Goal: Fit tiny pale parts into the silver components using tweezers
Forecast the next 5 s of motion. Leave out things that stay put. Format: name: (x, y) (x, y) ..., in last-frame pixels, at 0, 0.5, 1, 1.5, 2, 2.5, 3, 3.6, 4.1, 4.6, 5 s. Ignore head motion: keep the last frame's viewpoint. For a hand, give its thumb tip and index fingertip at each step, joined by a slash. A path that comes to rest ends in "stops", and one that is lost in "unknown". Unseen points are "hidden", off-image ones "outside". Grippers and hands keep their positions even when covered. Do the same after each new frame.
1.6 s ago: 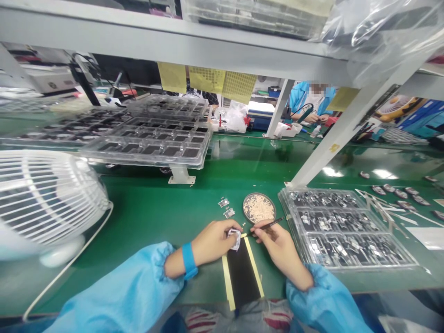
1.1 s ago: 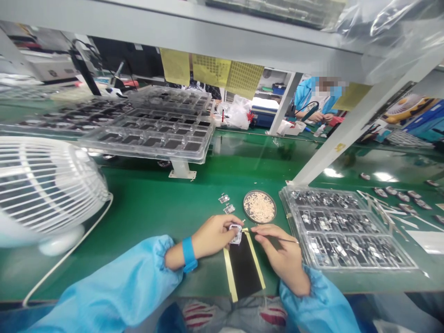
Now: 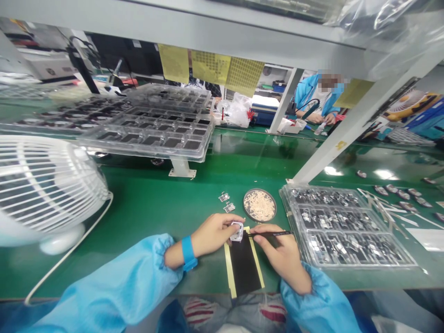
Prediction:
black tweezers: (271, 234) (282, 244) (305, 248) (319, 216) (289, 233) (269, 227) (264, 225) (268, 224) (266, 226) stops
silver and purple housing: (237, 231) (242, 229) (246, 230) (245, 228) (243, 227) (245, 223) (247, 226) (245, 223) (247, 226) stops
small black and silver circuit module: hidden hidden (310, 213) (309, 216) (279, 234) (246, 224) (246, 227) (245, 224) (246, 226) (247, 227) hidden
left hand: (242, 227)/(246, 221) (243, 224)/(248, 221) (247, 232)/(241, 224) (248, 223)/(245, 221) (243, 225)/(247, 219) (246, 238)/(248, 214) (246, 238)/(249, 217) (245, 232)/(247, 214) (251, 237)/(250, 217) (250, 234)/(253, 220) (246, 230)/(252, 223)
right hand: (257, 236)/(255, 233) (266, 241)/(271, 242) (304, 240)/(295, 242) (307, 218)/(308, 212) (278, 230)/(285, 233) (250, 230)/(252, 237) (251, 229)/(257, 241) (249, 226)/(256, 230) (249, 229)/(252, 221) (249, 229)/(248, 225) (249, 227)/(249, 229)

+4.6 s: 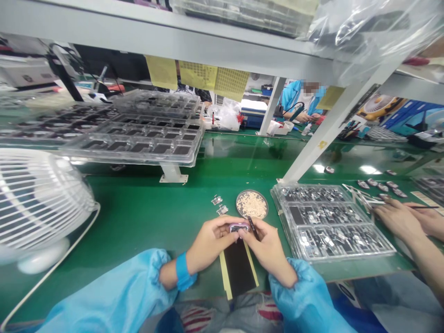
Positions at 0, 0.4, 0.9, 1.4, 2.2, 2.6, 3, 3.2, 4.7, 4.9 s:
black tweezers: (253, 228) (256, 227) (254, 236) (250, 236) (261, 233) (256, 240) stops
silver and purple housing: (239, 228) (239, 229) (235, 226) (231, 228) (207, 164) stops
empty clear plastic tray: (137, 142) (137, 142) (137, 142) (137, 142) (137, 142) (137, 142) (137, 142) (137, 142) hidden outside
left hand: (242, 235)/(244, 220) (239, 231)/(244, 224) (232, 228)/(242, 219) (230, 228)/(239, 220) (207, 181)/(207, 172) (213, 174)/(212, 167) (217, 171)/(220, 163) (216, 182)/(222, 178) unknown
right hand: (241, 230)/(241, 226) (241, 228)/(242, 230) (243, 232)/(240, 231) (241, 233)/(238, 234) (251, 231)/(248, 233) (248, 238)/(246, 241) stops

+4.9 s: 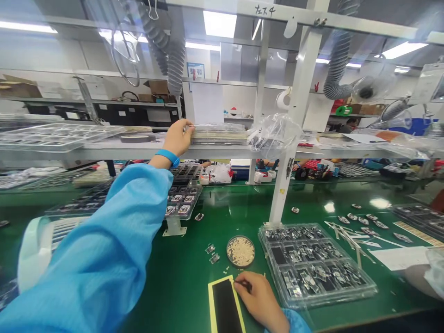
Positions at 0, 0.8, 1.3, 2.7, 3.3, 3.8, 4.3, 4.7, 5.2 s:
black tweezers: (244, 285) (260, 274) (262, 268) (249, 268) (256, 270) (250, 273) (252, 274) (250, 278) (255, 280)
left hand: (198, 122)/(193, 122) (187, 172)/(188, 172) (185, 206)/(184, 205) (225, 280)/(228, 278) (227, 278)/(227, 275) (226, 278)/(229, 275) (224, 281)/(229, 275) (224, 277)/(229, 274) (225, 276)/(229, 270)
right hand: (238, 283)/(235, 288) (255, 272)/(247, 269) (252, 270)/(251, 275) (239, 271)/(240, 271) (244, 271)/(244, 272) (239, 276)/(237, 274) (242, 278)/(240, 276) (238, 282)/(235, 280) (248, 284)/(247, 292)

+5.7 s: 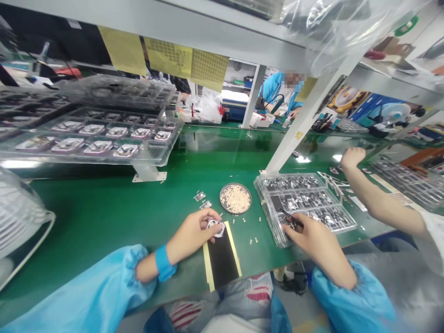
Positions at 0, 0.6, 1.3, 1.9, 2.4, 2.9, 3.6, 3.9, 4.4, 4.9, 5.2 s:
black tweezers: (291, 219) (265, 221) (243, 217) (245, 217) (241, 215) (261, 222) (255, 224) (254, 224) (264, 238) (240, 218) (240, 221)
silver and purple housing: (215, 228) (217, 230) (224, 222) (224, 221) (222, 223) (223, 220) (223, 222) (223, 221) (221, 218) (221, 222) (223, 224)
small black and silver circuit module: (286, 227) (249, 227) (225, 223) (224, 222) (222, 223) (224, 221) (223, 222) (224, 221) (221, 218) (221, 222) hidden
left hand: (225, 226)/(220, 222) (221, 215)/(225, 221) (224, 233)/(227, 212) (225, 229)/(227, 213) (219, 215)/(226, 211) (223, 219)/(226, 210) (223, 219)/(227, 211) (223, 221)/(226, 213) (223, 221)/(224, 208) (224, 227)/(225, 216) (222, 228)/(228, 223)
right hand: (285, 224)/(289, 220) (250, 229)/(257, 229) (230, 223)/(235, 236) (227, 223)/(233, 219) (224, 223)/(228, 218) (261, 213)/(248, 224) (235, 226)/(236, 225) (236, 222)/(235, 228) (253, 231)/(246, 247) (223, 224)/(224, 219) (223, 224)/(228, 229)

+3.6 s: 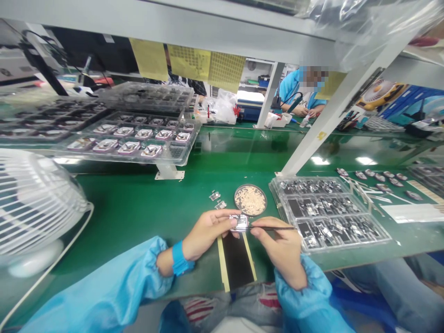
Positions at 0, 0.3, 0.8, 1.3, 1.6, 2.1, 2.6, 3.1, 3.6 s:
black tweezers: (273, 228) (272, 228) (283, 243) (256, 221) (257, 223) (265, 228) (256, 233) (264, 206) (259, 228)
left hand: (239, 220)/(243, 212) (239, 222)/(242, 214) (240, 222)/(240, 209) (240, 228)/(241, 217) (238, 229)/(244, 224) (237, 227)/(244, 223) (237, 228)/(243, 223) (233, 226)/(240, 222) (238, 226)/(244, 220)
right hand: (252, 228)/(253, 227) (253, 224)/(252, 230) (271, 235)/(263, 250) (239, 225)/(240, 220) (239, 225)/(244, 231) (254, 222)/(246, 223) (245, 230)/(242, 227) (253, 210)/(254, 214) (243, 230)/(244, 220)

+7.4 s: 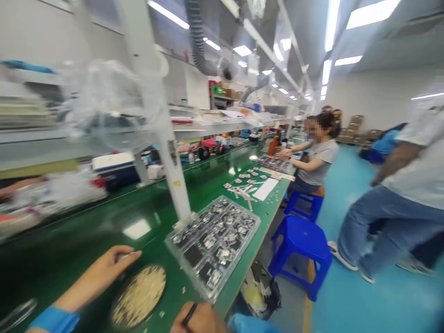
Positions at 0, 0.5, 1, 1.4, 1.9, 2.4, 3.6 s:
black tweezers: (189, 315) (191, 323) outside (155, 323) (168, 324) (162, 322) (157, 322)
silver and purple housing: (126, 257) outside outside outside outside outside outside
left hand: (144, 247)/(135, 253) outside outside outside outside outside outside
right hand: outside outside/(173, 332) outside outside/(132, 331) (152, 331)/(147, 328) outside outside

